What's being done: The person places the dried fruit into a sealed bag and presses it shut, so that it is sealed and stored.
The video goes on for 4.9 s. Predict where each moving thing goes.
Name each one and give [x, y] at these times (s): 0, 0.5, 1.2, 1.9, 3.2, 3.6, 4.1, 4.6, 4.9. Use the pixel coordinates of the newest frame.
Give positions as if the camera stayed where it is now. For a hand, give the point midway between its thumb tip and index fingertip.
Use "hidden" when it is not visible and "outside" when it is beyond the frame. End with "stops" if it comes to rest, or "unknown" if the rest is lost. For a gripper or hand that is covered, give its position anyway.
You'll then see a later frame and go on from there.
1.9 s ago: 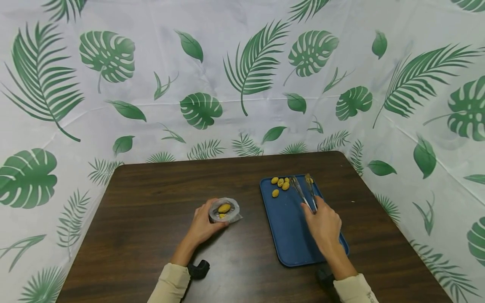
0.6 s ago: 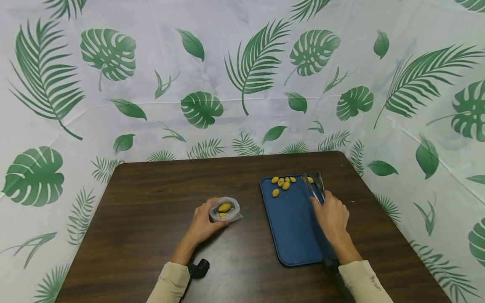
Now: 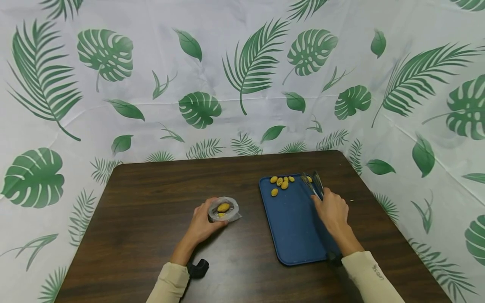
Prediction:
metal tongs: [319, 194] [321, 195] [319, 195] [321, 196] [318, 195] [314, 198] [308, 199] [303, 201] [299, 202]
yellow dried fruit: [309, 179] [309, 178] [303, 177] [302, 175] [294, 169] [288, 171] [281, 173] [275, 176] [270, 179]
right hand: [320, 193] [322, 193] [321, 195] [322, 195] [317, 194] [312, 196] [306, 199] [302, 201] [297, 202]

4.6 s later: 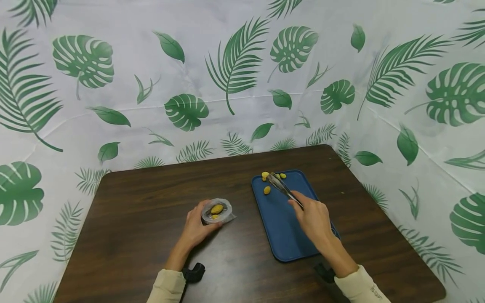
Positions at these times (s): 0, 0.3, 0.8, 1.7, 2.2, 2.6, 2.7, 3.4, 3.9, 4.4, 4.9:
metal tongs: [293, 197] [290, 199] [285, 201] [272, 206] [266, 209] [260, 212] [260, 212] [255, 214] [251, 213] [258, 212] [269, 210]
yellow dried fruit: [265, 174] [261, 177] [253, 181] [240, 189] [232, 192] [226, 196] [226, 196] [220, 200] [215, 211] hidden hidden
right hand: [292, 197] [288, 199] [282, 200] [270, 206] [263, 209] [258, 212] [257, 212] [251, 213] [248, 213] [256, 212] [265, 210]

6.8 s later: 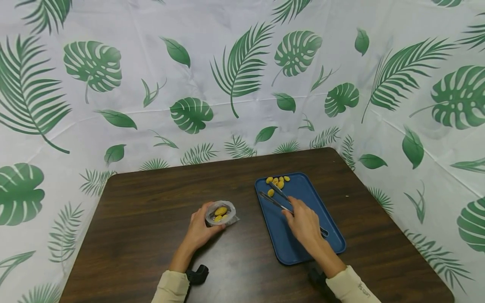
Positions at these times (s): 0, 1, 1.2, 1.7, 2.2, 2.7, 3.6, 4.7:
metal tongs: [289, 208] [292, 208] [292, 207] [293, 207] [293, 204] [292, 203] [283, 206] [277, 207]
yellow dried fruit: [271, 193] [271, 193] [271, 193] [270, 191] [266, 185] [264, 182] [253, 186] [245, 189]
right hand: [287, 204] [290, 203] [289, 203] [291, 204] [290, 201] [288, 200] [280, 203] [273, 205]

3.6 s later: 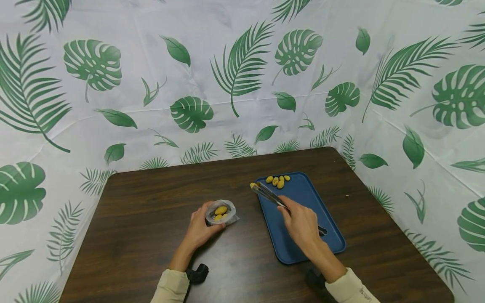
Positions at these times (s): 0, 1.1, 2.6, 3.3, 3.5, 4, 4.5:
metal tongs: [283, 205] [277, 206] [262, 211] [259, 211] [262, 211] [274, 210] [282, 209]
yellow dried fruit: [253, 185] [245, 188] [228, 197] [226, 211] stops
right hand: [280, 203] [273, 204] [257, 210] [255, 210] [258, 209] [270, 207] [280, 206]

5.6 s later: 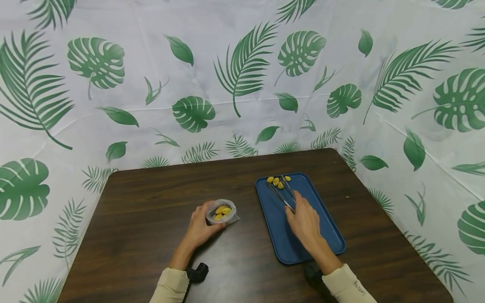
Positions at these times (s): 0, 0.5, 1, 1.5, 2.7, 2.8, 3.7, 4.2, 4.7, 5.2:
metal tongs: [292, 203] [294, 202] [294, 201] [295, 201] [296, 203] [295, 203] [290, 208] [284, 209] [280, 210] [276, 211]
yellow dried fruit: [280, 185] [280, 185] [280, 185] [282, 184] [275, 182] [274, 183] [264, 188] [257, 190] [252, 192] [248, 194]
right hand: [291, 198] [294, 198] [295, 200] [296, 202] [294, 201] [294, 201] [287, 205] [281, 207] [277, 209] [274, 209]

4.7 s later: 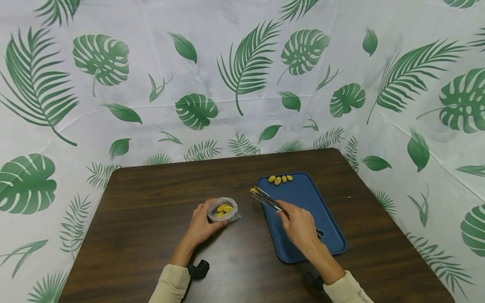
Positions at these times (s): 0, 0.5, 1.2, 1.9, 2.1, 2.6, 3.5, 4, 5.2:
metal tongs: [281, 209] [278, 209] [270, 211] [263, 211] [260, 210] [257, 210] [262, 205] [271, 201] [287, 198]
yellow dried fruit: [253, 190] [249, 192] [241, 194] [233, 197] [229, 195] [226, 197] hidden hidden hidden
right hand: [278, 207] [275, 208] [267, 209] [260, 210] [257, 209] [254, 210] [260, 203] [270, 199] [287, 194]

